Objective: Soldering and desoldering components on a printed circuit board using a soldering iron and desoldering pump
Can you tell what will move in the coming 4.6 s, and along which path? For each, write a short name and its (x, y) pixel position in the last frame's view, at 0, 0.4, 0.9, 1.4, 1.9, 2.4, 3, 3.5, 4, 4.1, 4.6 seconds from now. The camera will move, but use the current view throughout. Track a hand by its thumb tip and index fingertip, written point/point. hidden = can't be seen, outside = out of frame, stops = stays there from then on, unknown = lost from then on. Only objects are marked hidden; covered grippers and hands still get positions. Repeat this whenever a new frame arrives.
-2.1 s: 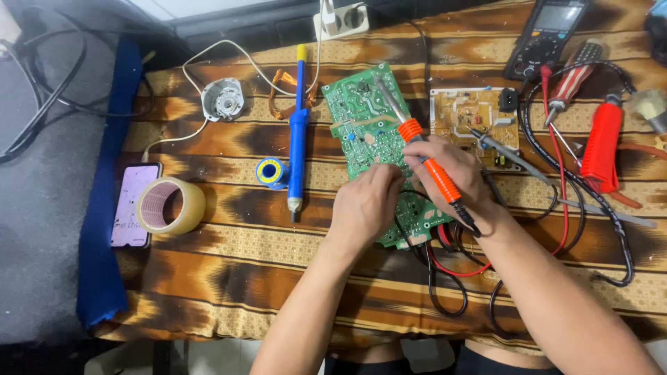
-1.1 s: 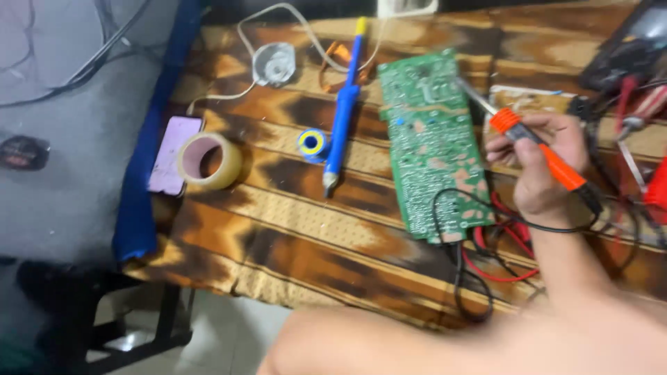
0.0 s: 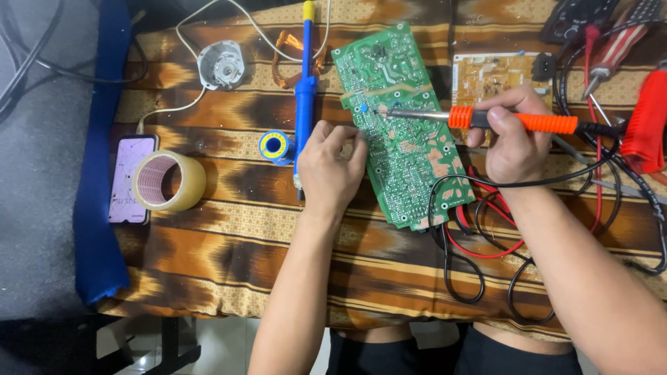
right hand: (494, 112)/(483, 111) (486, 113)/(476, 113) stops

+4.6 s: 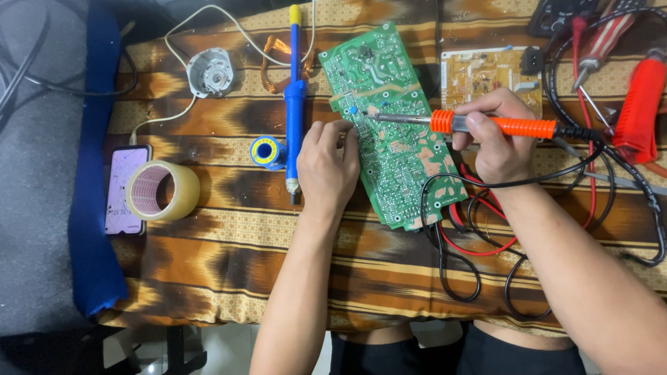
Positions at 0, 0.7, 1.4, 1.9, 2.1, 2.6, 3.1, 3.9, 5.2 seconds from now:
orange-handled soldering iron: (468, 123) (470, 124) (461, 139) (459, 142) (460, 143) (461, 140) (462, 140) (466, 139) (530, 86)
left hand: (351, 129)/(350, 127) (354, 130)/(352, 128) (354, 129)/(352, 127) (355, 128)/(353, 126) (355, 127)/(353, 124) (349, 127)/(347, 126) (352, 128)/(350, 127) (350, 126)/(346, 127) (324, 130)/(321, 133)
right hand: (470, 113)/(459, 110) (472, 115)/(462, 111) (459, 133)/(452, 126) (459, 135)/(452, 133) (460, 134)/(452, 130) (461, 133)/(453, 128) (463, 132)/(454, 126) (468, 131)/(457, 125) (536, 93)/(531, 71)

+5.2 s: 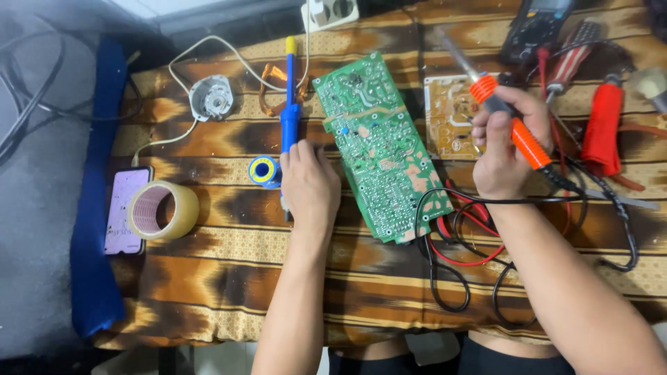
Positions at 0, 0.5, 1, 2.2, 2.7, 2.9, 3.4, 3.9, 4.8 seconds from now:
orange-handled soldering iron: (499, 109) (452, 133) (534, 87) (502, 97) (459, 116) (439, 123) (437, 128) (442, 124) (461, 118)
left hand: (318, 150)/(315, 152) (356, 150)/(353, 147) (406, 87)/(403, 78) (333, 123)/(332, 121) (353, 134)/(354, 128) (353, 136)/(355, 127) (336, 133)/(337, 122) (345, 138)/(345, 130) (358, 146)/(361, 139)
right hand: (503, 115)/(499, 95) (443, 141)/(449, 114) (524, 96)/(532, 73) (493, 111)/(497, 87) (451, 133)/(449, 104) (425, 141)/(422, 119) (425, 144)/(420, 121) (429, 141)/(425, 118) (459, 137)/(452, 110)

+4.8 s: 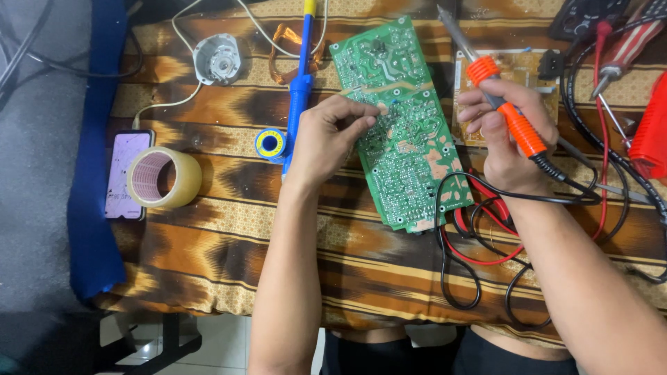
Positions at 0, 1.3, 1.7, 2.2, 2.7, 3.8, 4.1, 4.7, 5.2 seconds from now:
orange-handled soldering iron: (498, 96) (503, 107) (496, 110) (491, 117) (485, 120) (467, 133) stops
left hand: (374, 121)/(378, 113) (349, 117)/(353, 109) (352, 122)/(354, 115) (357, 131)/(360, 126) stops
right hand: (494, 118)/(488, 85) (516, 109)/(500, 93) (512, 110)/(492, 98) (508, 113)/(483, 105) (502, 115)/(477, 108) (480, 130)/(457, 127) stops

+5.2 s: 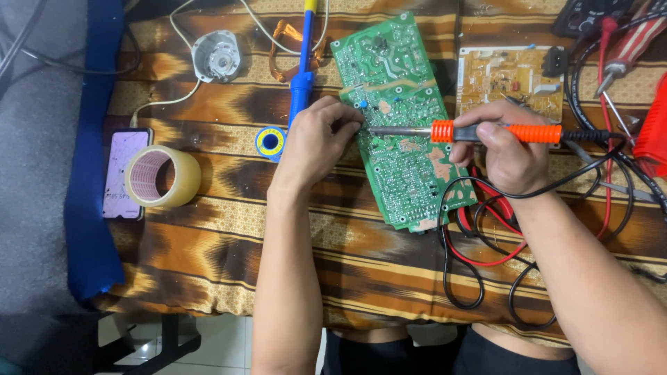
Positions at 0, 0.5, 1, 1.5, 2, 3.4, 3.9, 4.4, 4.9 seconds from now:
orange-handled soldering iron: (469, 132) (491, 121) (489, 120) (492, 118) (524, 99) (521, 107) (524, 108) (527, 111) (513, 277)
left hand: (356, 126)/(361, 122) (355, 127)/(360, 122) (356, 127)/(361, 123) (354, 124)/(357, 122) (403, 163)/(405, 163) (405, 176)/(409, 178) (410, 181)/(415, 177) (411, 183)/(413, 178) (404, 183)/(408, 178)
right hand: (482, 127)/(459, 125) (508, 115)/(480, 113) (507, 114)/(480, 112) (511, 112)/(482, 110) (550, 96)/(521, 87) (545, 103)/(514, 93) (547, 106)/(515, 96) (539, 124)/(513, 93) (515, 277)/(503, 252)

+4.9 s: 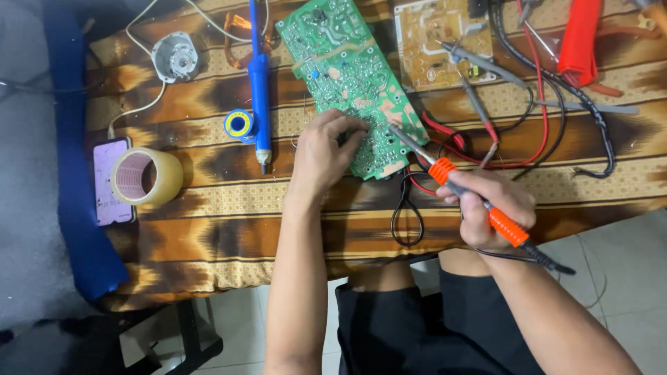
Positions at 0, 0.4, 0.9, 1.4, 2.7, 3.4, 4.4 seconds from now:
orange-handled soldering iron: (464, 191) (447, 196) (440, 197) (440, 199) (442, 199) (474, 186) (456, 192)
right hand: (465, 190)/(453, 171) (447, 201)/(431, 182) (441, 205)/(423, 186) (440, 208)/(423, 190) (443, 205)/(426, 190) (484, 196)/(466, 177) (459, 199)/(444, 183)

